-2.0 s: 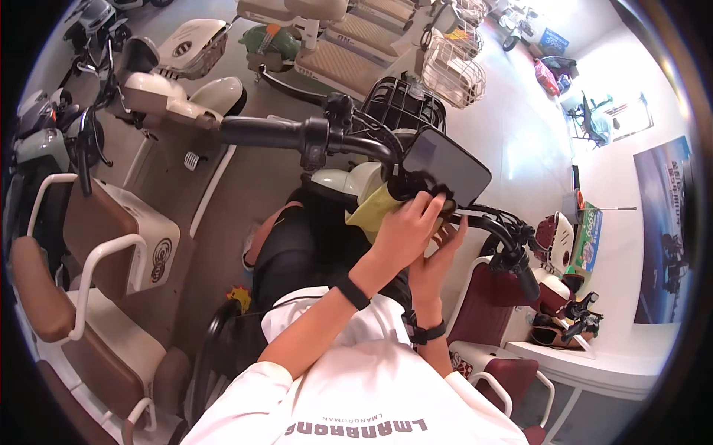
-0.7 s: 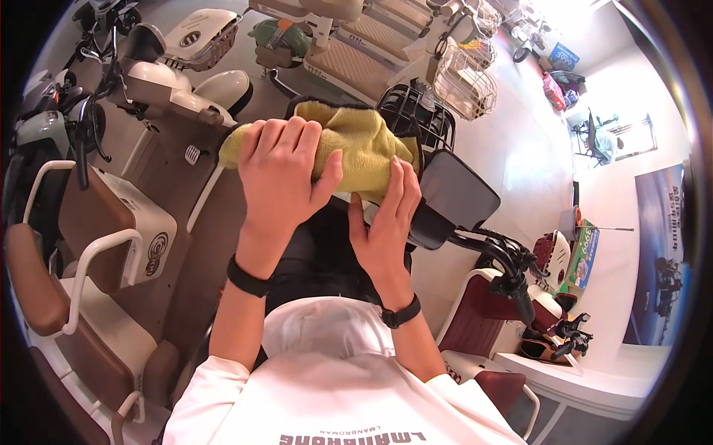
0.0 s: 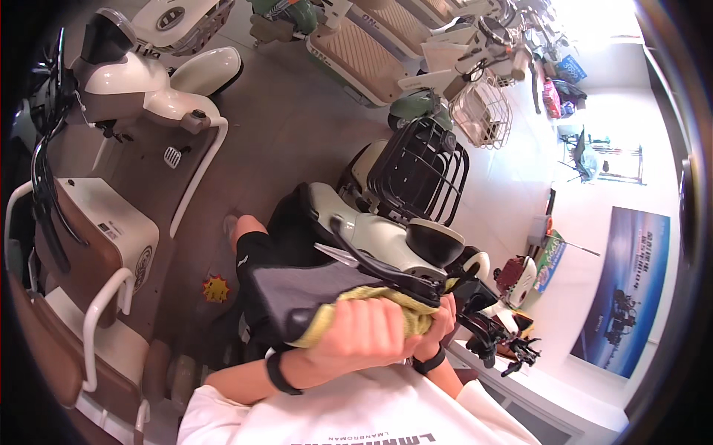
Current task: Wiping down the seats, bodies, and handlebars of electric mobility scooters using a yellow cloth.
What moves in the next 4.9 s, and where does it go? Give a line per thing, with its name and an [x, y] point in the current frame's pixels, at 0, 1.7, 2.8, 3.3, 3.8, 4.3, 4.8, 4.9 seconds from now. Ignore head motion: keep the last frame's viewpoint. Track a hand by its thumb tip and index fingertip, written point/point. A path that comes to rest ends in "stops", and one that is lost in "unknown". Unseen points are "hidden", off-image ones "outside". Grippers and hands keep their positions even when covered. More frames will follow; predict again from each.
yellow cloth with grey backing: [345, 303] [401, 282] [323, 286] [303, 279] [345, 380] outside outside outside
left hand: [417, 327]/[368, 316] [372, 302]/[383, 270] [357, 249]/[359, 240] [329, 236]/[349, 226] [289, 443]/outside outside outside outside
right hand: [406, 304]/[424, 306] [378, 293]/[404, 273] [404, 228]/[392, 246] [344, 250]/[360, 240] [310, 342]/[416, 331] outside/[337, 422] outside outside

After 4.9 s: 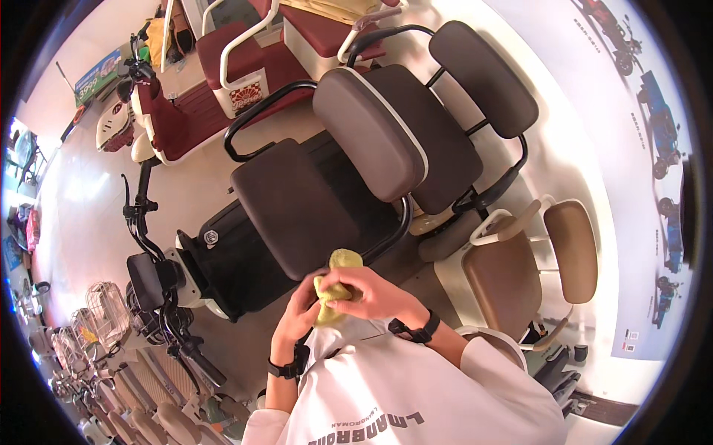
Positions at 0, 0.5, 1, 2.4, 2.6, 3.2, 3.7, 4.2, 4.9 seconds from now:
yellow cloth with grey backing: [335, 288] [340, 315] [364, 265] [347, 276] [337, 282] [366, 255] [387, 237] [457, 223] [503, 219]
left hand: [329, 300]/[329, 276] [322, 311]/[314, 308] [319, 238]/[314, 256] [342, 293]/[339, 277] [335, 301]/[331, 278] [377, 264]/[369, 239] [380, 250]/[380, 226] [443, 223]/[448, 189] [488, 213]/[488, 206]
right hand: [332, 304]/[326, 291] [355, 309]/[344, 298] [413, 268]/[409, 259] [361, 286]/[358, 274] [352, 293]/[350, 279] [398, 247]/[423, 214] [417, 243]/[413, 236] [473, 231]/[466, 218] [516, 225]/[513, 219]

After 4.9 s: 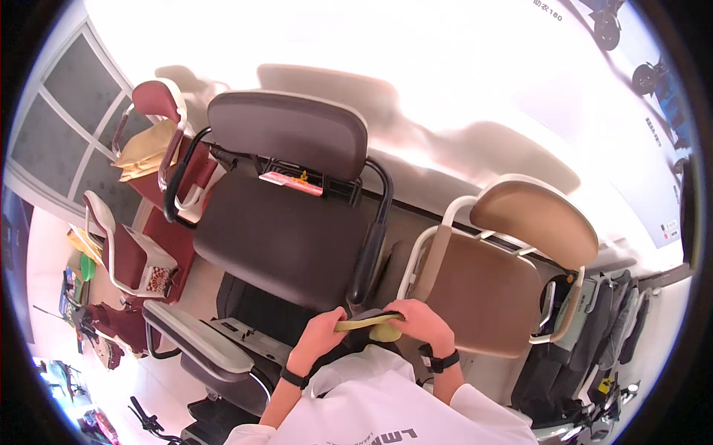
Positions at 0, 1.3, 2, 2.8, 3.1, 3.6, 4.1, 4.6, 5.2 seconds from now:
yellow cloth with grey backing: [370, 324] [383, 183] [381, 196] [369, 249] [372, 253] [377, 247] [371, 248] [368, 256] [375, 261]
left hand: [346, 329]/[341, 322] [398, 216]/[384, 208] [396, 225]/[381, 207] [372, 291]/[350, 273] [383, 271]/[361, 255] [381, 260]/[368, 245] [383, 257]/[366, 246] [378, 265]/[360, 255] [374, 259]/[364, 225]
right hand: [391, 322]/[386, 312] [383, 195]/[395, 181] [387, 189]/[393, 183] [359, 254]/[378, 249] [365, 243]/[369, 241] [378, 220]/[382, 222] [369, 220]/[377, 222] [364, 227]/[371, 227] [386, 246]/[388, 241]

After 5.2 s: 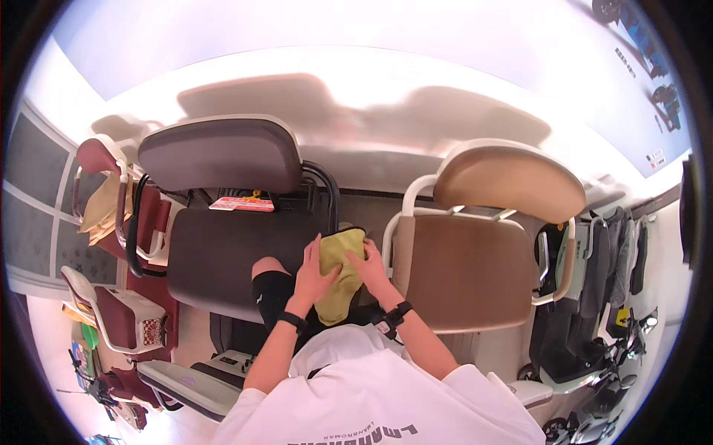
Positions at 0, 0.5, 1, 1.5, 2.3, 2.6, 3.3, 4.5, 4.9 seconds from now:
yellow cloth with grey backing: [340, 273] [410, 280] [393, 233] [400, 225] [402, 218] [404, 219] [396, 251] [407, 197] [408, 199]
left hand: [338, 270]/[318, 237] [378, 271]/[378, 258] [409, 254]/[386, 229] [411, 247]/[394, 219] [411, 234]/[395, 206] [413, 237]/[395, 209] [406, 267]/[381, 248] [412, 229]/[400, 218] [415, 227]/[395, 222]
right hand: [348, 254]/[349, 246] [426, 281]/[426, 275] [382, 269]/[398, 254] [396, 261]/[398, 251] [387, 252]/[399, 238] [389, 250]/[403, 237] [411, 270]/[409, 263] [414, 179]/[412, 194] [414, 178]/[414, 191]

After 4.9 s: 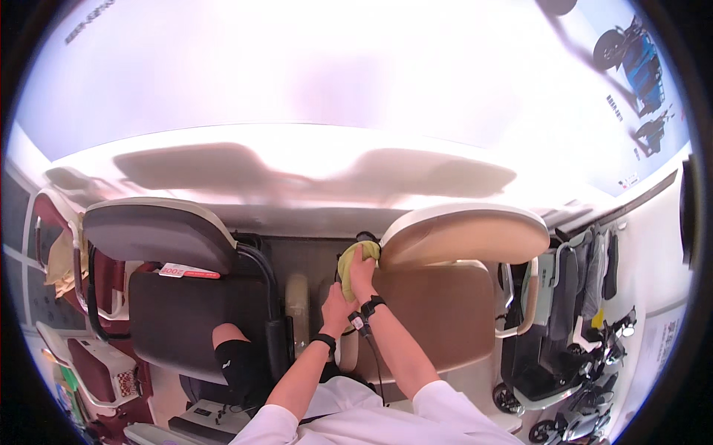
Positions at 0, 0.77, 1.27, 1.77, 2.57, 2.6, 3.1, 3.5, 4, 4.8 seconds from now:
yellow cloth with grey backing: [353, 265] [340, 285] [341, 309] [345, 341] [350, 306] [347, 290] [363, 256] [357, 251] [344, 262] [349, 320]
left hand: [362, 296]/[342, 290] [341, 329]/[336, 325] [335, 353]/[332, 349] [338, 354]/[333, 340] [339, 298]/[329, 284] [345, 286]/[331, 266] [363, 276]/[349, 263] [361, 269]/[348, 257] [358, 286]/[337, 272] [345, 364]/[335, 345]
right hand: [358, 244]/[360, 253] [335, 294]/[360, 276] [331, 323]/[358, 309] [339, 346]/[355, 327] [364, 302]/[369, 299] [370, 290]/[374, 287] [358, 252]/[357, 256] [364, 251]/[357, 250] [343, 263]/[345, 259] [345, 343]/[360, 326]

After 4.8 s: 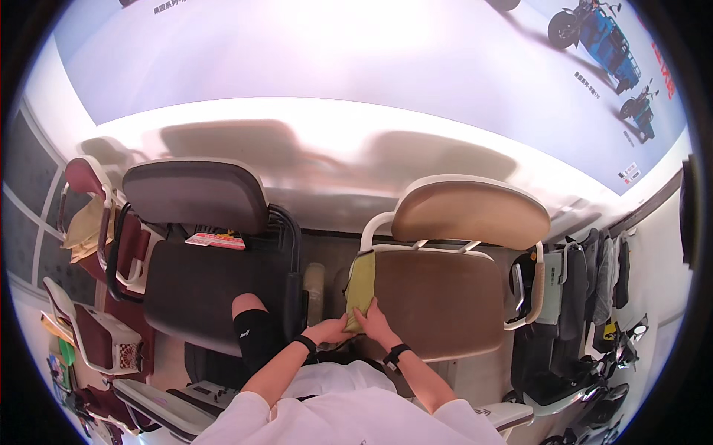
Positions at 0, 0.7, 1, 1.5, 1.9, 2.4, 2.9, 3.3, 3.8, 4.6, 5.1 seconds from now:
yellow cloth with grey backing: [360, 289] [365, 287] [369, 288] [367, 290] [359, 312] [330, 341] [297, 263] [302, 265] [300, 243] [298, 297] [298, 289]
left hand: [354, 334]/[345, 317] [377, 299]/[357, 286] [379, 302]/[360, 296] [375, 298]/[354, 283] [364, 293]/[355, 275] [302, 356]/[300, 346] [312, 303]/[291, 283] [311, 304]/[290, 285] [312, 271]/[298, 260] [290, 322]/[277, 305] [312, 321]/[283, 296]
right hand: [355, 309]/[371, 297] [355, 312]/[368, 297] [357, 312]/[361, 301] [361, 318]/[374, 298] [365, 304]/[375, 276] [350, 335]/[354, 326] [288, 292]/[308, 268] [294, 277]/[311, 261] [295, 225]/[288, 199] [292, 282]/[315, 257] [288, 298]/[307, 286]

